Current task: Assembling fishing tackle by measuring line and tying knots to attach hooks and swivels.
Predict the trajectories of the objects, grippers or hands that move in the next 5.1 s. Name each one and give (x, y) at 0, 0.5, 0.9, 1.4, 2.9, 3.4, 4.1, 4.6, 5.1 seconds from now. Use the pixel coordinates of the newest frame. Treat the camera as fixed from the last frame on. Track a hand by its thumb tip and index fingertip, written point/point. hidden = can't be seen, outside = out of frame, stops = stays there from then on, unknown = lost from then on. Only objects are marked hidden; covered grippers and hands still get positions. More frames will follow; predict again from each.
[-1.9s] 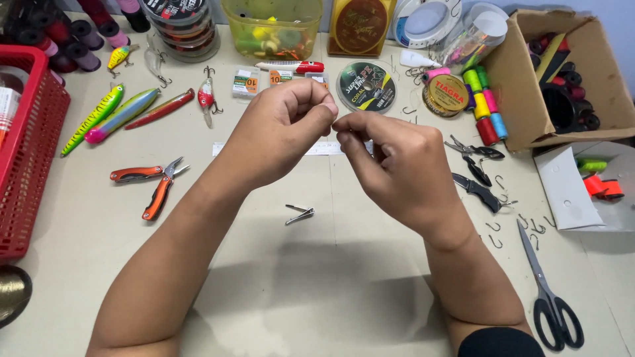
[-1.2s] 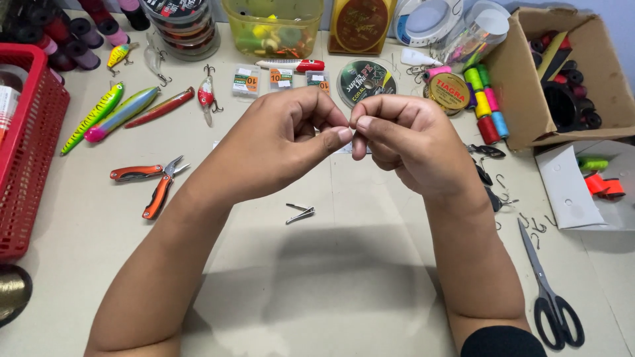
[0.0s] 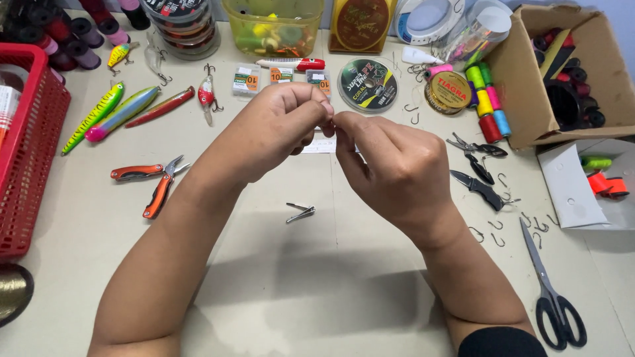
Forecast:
thin fishing line: (332, 119) (340, 126) hidden hidden hidden (350, 123) (355, 120) (356, 119) (362, 112)
left hand: (328, 110)/(325, 125) (339, 114)/(330, 124) (341, 113)/(331, 125) (353, 141)/(341, 155) (362, 168)/(348, 177) (349, 122)/(337, 135) (354, 119)/(340, 132) (356, 119)/(345, 135) (361, 112)/(348, 127)
right hand: (350, 123)/(340, 128) (350, 129)/(351, 135) (365, 117)/(351, 112) (342, 145)/(335, 149) (345, 168)/(356, 182) (357, 124)/(351, 132) (364, 122)/(355, 128) (369, 120)/(358, 125) (371, 110)/(360, 117)

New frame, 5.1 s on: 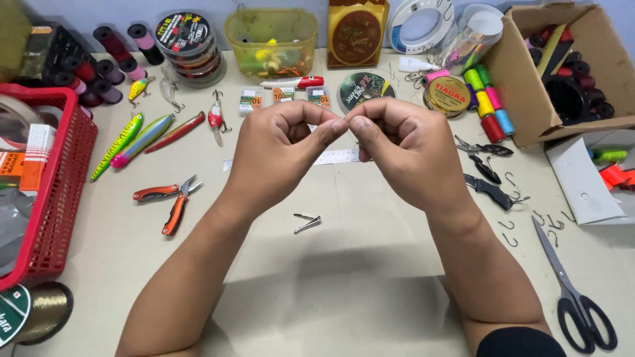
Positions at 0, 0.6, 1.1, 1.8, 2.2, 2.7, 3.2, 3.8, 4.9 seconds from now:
left hand: (345, 122)/(336, 137) (336, 120)/(334, 127) (336, 116)/(341, 126) (341, 114)/(348, 122) (337, 117)/(346, 123) (341, 114)/(350, 123) (345, 117)/(353, 122) (333, 119)/(338, 124) (336, 121)/(344, 130)
right hand: (355, 119)/(347, 127) (351, 112)/(341, 111) (347, 129)/(343, 122) (353, 122)/(347, 118) (354, 122)/(350, 119) (355, 126)/(355, 128) (363, 123)/(359, 123) (349, 132)/(349, 128) (358, 140)/(351, 134)

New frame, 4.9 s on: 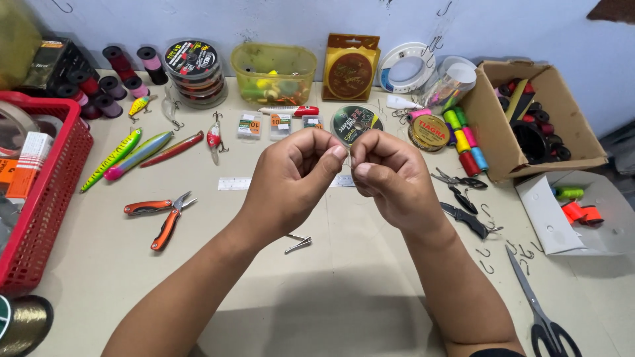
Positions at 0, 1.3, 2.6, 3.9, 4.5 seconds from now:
small metal fishing hook: (351, 161) (364, 161) (360, 166) (352, 169) hidden
left hand: (339, 148)/(345, 156) (337, 163)/(346, 167) (333, 164)/(328, 174) (327, 166)/(327, 174) (320, 153)/(297, 174)
right hand: (357, 165)/(351, 160) (380, 152)/(374, 144) (369, 152)/(362, 140) (356, 165)/(358, 172) (360, 161)/(360, 167)

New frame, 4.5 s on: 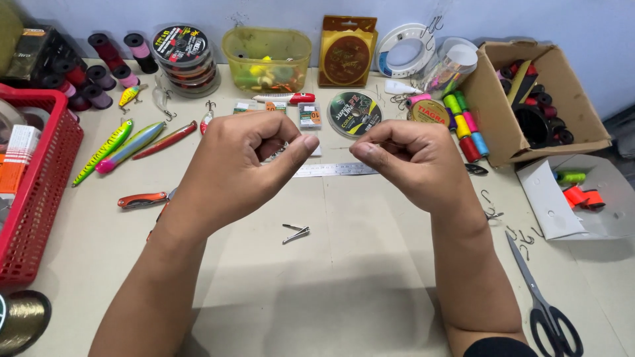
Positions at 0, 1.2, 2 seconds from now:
thin fishing line: (334, 148) (326, 123) (319, 123)
left hand: (314, 141)/(291, 163) (278, 107)/(224, 147) (252, 101)/(214, 145)
right hand: (357, 148)/(357, 154) (369, 138)/(370, 138) (384, 133)/(396, 155)

